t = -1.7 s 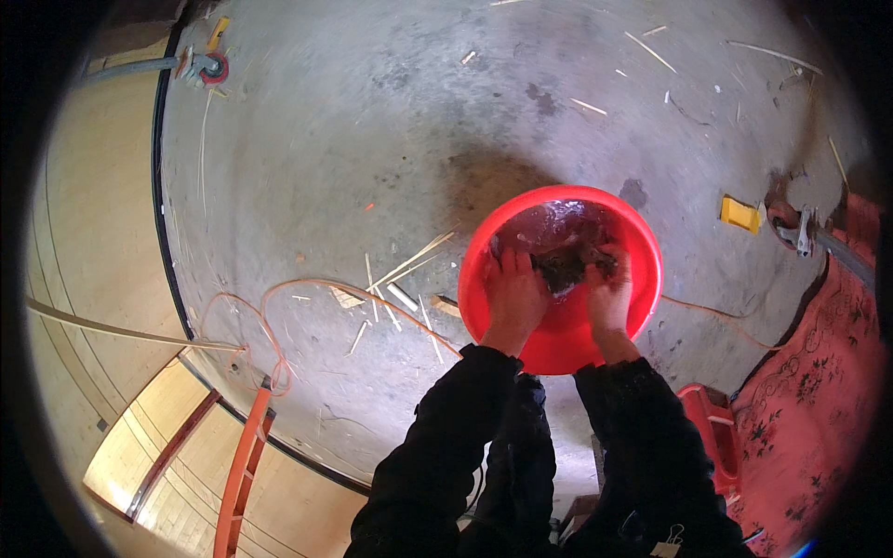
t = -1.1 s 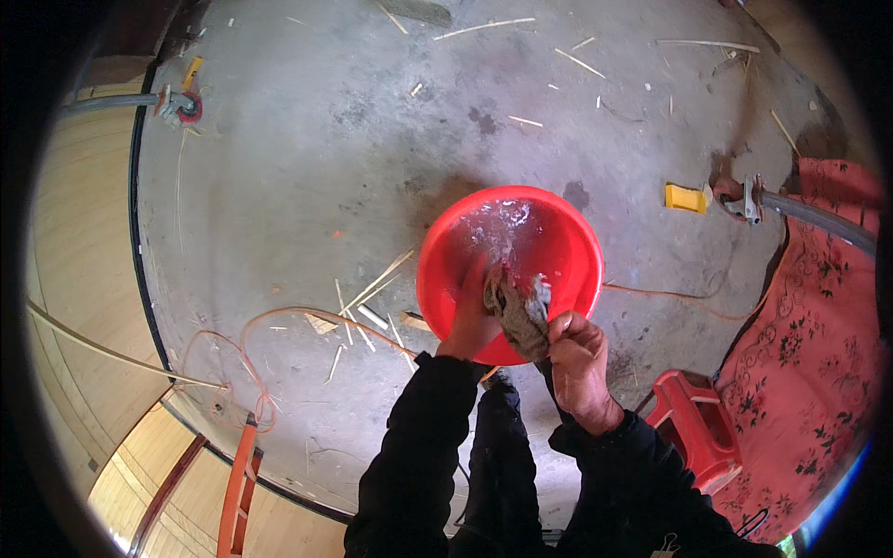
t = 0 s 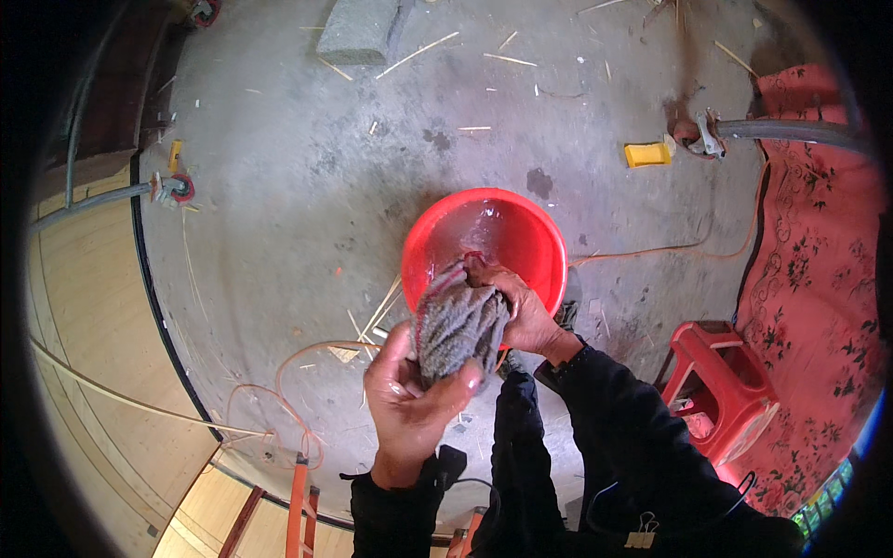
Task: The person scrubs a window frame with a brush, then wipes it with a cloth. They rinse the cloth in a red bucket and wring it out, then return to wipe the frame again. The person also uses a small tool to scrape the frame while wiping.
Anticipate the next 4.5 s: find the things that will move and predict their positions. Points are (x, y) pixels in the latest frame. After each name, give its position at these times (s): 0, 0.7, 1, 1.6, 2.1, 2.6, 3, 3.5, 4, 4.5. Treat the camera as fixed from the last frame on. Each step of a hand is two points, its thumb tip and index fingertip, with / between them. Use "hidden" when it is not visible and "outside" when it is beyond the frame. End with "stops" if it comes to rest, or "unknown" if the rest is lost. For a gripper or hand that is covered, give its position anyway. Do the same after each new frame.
grey cloth with red stripe: (458, 324) (491, 300) (515, 295) (498, 298) (474, 310) (482, 323) (479, 327) (447, 345) (445, 502) (411, 502)
left hand: (482, 366)/(451, 319) (524, 360)/(526, 337) (447, 292)/(455, 278) (480, 268)/(479, 263) (413, 278)/(445, 241) (469, 263)/(472, 292) (473, 261)/(470, 294) (390, 293)/(427, 301) (324, 478)/(375, 363) (354, 445)/(367, 407)
right hand: (474, 326)/(473, 286) (498, 300)/(478, 297) (526, 290)/(493, 286) (504, 294)/(477, 312) (504, 349)/(475, 330) (477, 358)/(459, 322) (471, 356)/(478, 343) (474, 396)/(476, 349) (481, 541)/(466, 527) (421, 527)/(434, 492)

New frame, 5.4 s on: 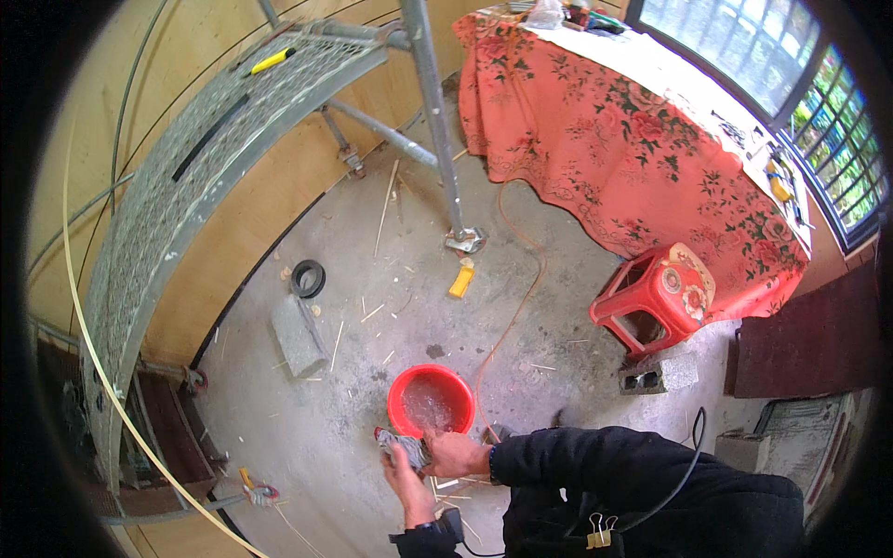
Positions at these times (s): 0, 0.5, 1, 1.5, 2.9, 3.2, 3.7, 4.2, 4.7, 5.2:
grey cloth with red stripe: (405, 448) (530, 442) (696, 406) (756, 381) (807, 328) (817, 302) (836, 255) (833, 195) (820, 164) (817, 157)
left hand: (391, 445)/(396, 440) (527, 451)/(523, 434) (674, 422)/(684, 387) (751, 397)/(745, 373) (796, 339)/(802, 324) (810, 309)/(809, 301) (831, 263)/(829, 249) (792, 239)/(795, 228) (788, 229)/(787, 225) (783, 218)/(780, 214)
right hand: (427, 470)/(431, 445) (563, 455)/(561, 451) (720, 424)/(707, 413) (760, 403)/(760, 397) (817, 328)/(815, 324) (826, 292)/(823, 294) (841, 233)/(841, 237) (841, 182)/(840, 187) (819, 144)/(820, 148) (812, 145)/(812, 150)

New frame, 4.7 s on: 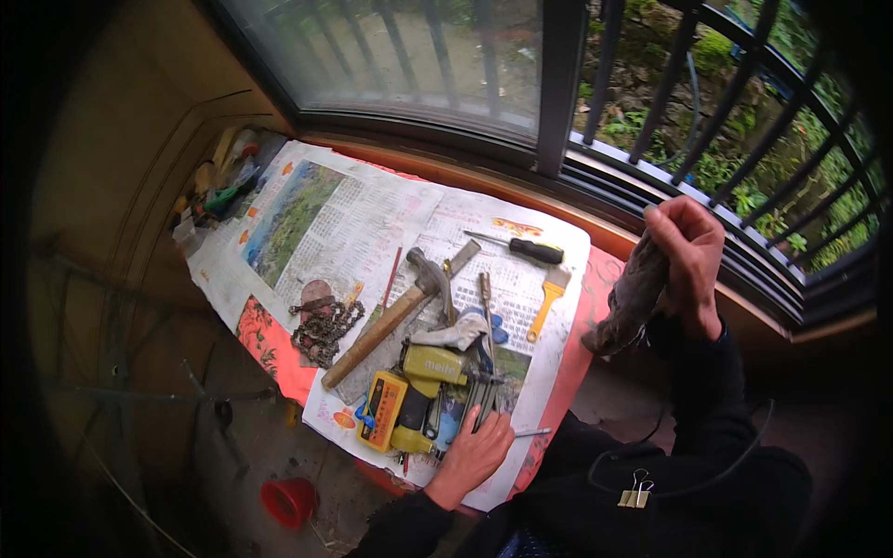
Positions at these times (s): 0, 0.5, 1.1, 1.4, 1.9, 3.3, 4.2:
grey cloth with red stripe: (632, 296) (629, 267) (593, 337) (630, 306) (692, 244) (701, 228) (668, 206)
black and yellow screwdriver: (527, 248) (527, 248) (527, 248) (520, 258) (675, 224) (805, 222) (763, 246)
yellow-green nail gun: (419, 400) (383, 397) (394, 393) stops
left hand: (501, 444)/(506, 433) (455, 446)/(458, 434) (592, 360)/(586, 333) (645, 327)/(626, 295) (701, 269)/(685, 232) (601, 261)/(584, 245) (594, 211)/(594, 185)
right hand: (648, 211)/(653, 224) (614, 227)/(619, 237) (542, 264)/(541, 242) (545, 270)/(535, 256) (680, 243)/(661, 246) (791, 227)/(799, 218) (761, 260)/(762, 250)

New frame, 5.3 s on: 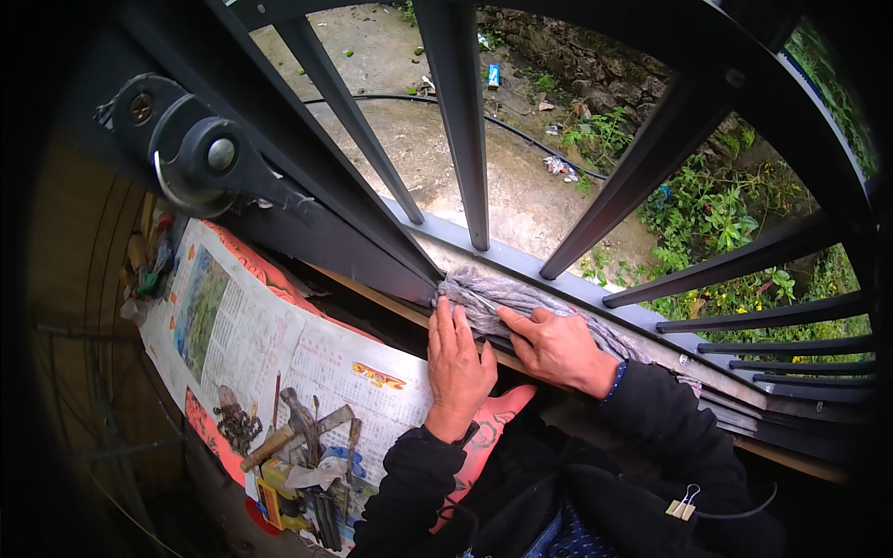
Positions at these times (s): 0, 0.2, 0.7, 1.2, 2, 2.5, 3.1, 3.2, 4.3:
grey cloth with red stripe: (523, 306) (483, 292) (490, 288) (497, 293) (612, 345) (641, 365) (735, 416) (741, 416) (687, 382)
black and yellow screwdriver: hidden hidden (496, 321) (520, 334) (625, 393) (601, 393) (751, 430) (756, 431) (703, 402)
left hand: (484, 345)/(458, 308) (489, 331)/(460, 297) (481, 329)/(456, 298) (487, 318)/(480, 316) (568, 364)/(568, 357) (575, 362)/(578, 346) (718, 417)/(724, 413) (725, 419)/(730, 416) (632, 389)/(638, 381)
right hand: (516, 342)/(502, 311) (500, 321)/(498, 307) (478, 329)/(480, 306) (502, 337)/(500, 327) (604, 393)/(605, 382) (585, 398)/(596, 383) (740, 429)/(744, 420) (744, 429)/(749, 420) (683, 405)/(690, 392)

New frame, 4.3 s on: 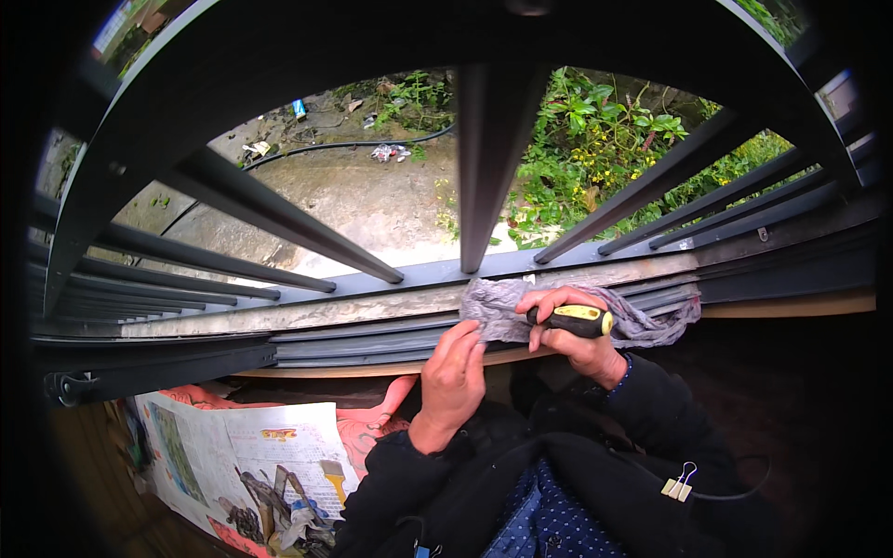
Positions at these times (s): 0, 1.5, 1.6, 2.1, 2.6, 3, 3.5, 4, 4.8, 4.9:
grey cloth with red stripe: (537, 307) (439, 343) (434, 349) (388, 345) (456, 321) (485, 319) (498, 312) (643, 315) (439, 327) (424, 326)
black and yellow screwdriver: (568, 319) (493, 363) (480, 377) (358, 407) (424, 352) (431, 347) (427, 349) (659, 282) (603, 314) (632, 324)
left hand: (479, 344)/(478, 333) (470, 377)/(469, 381) (444, 388)/(445, 383) (336, 382)/(332, 374) (413, 340)/(413, 328) (424, 358)/(425, 347) (449, 355)/(446, 342) (626, 334)/(624, 311) (374, 356)/(366, 338) (349, 354)/(343, 336)
right hand: (543, 335)/(540, 319) (469, 368)/(459, 361) (458, 379)/(449, 369) (365, 403)/(365, 388) (433, 350)/(437, 337) (440, 347)/(442, 327) (425, 355)/(443, 336) (635, 281)/(649, 276) (562, 309)/(571, 308) (590, 325)/(589, 318)

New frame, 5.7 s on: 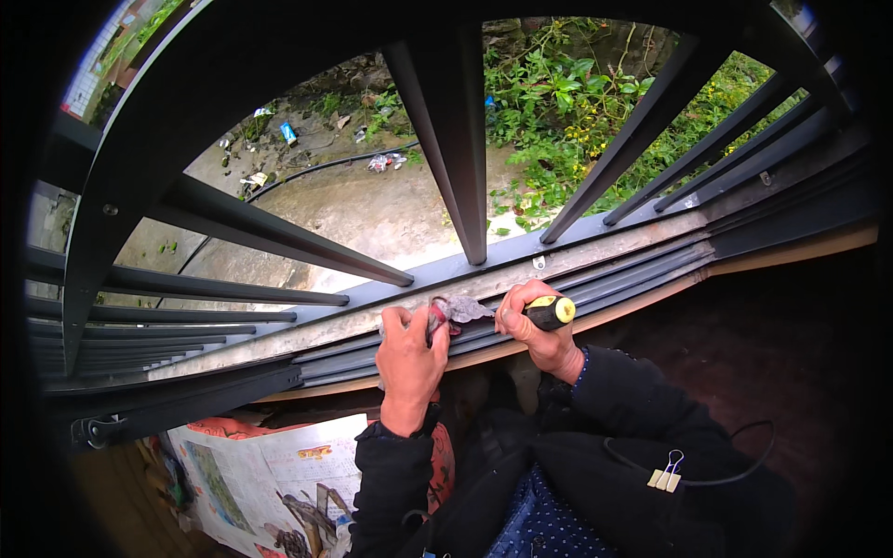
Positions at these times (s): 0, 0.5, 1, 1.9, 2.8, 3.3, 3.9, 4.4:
grey cloth with red stripe: (449, 312) (411, 330) (417, 343) (438, 323) (357, 356) (422, 332) (661, 253) (481, 335)
black and yellow screwdriver: (544, 312) (532, 307) (461, 326) (485, 366) (395, 361) (479, 355) (694, 273) (537, 301)
left hand: (446, 333)/(429, 307) (399, 349)/(388, 325) (421, 348)/(411, 331) (440, 338)/(430, 339) (360, 364)/(351, 358) (440, 351)/(430, 344) (659, 276)/(656, 277) (462, 323)/(460, 313)
right hand: (500, 318)/(511, 315) (485, 314)/(492, 305) (415, 338)/(429, 331) (448, 369)/(466, 363) (368, 370)/(376, 361) (439, 361)/(452, 357) (662, 265)/(673, 268) (504, 310)/(502, 291)

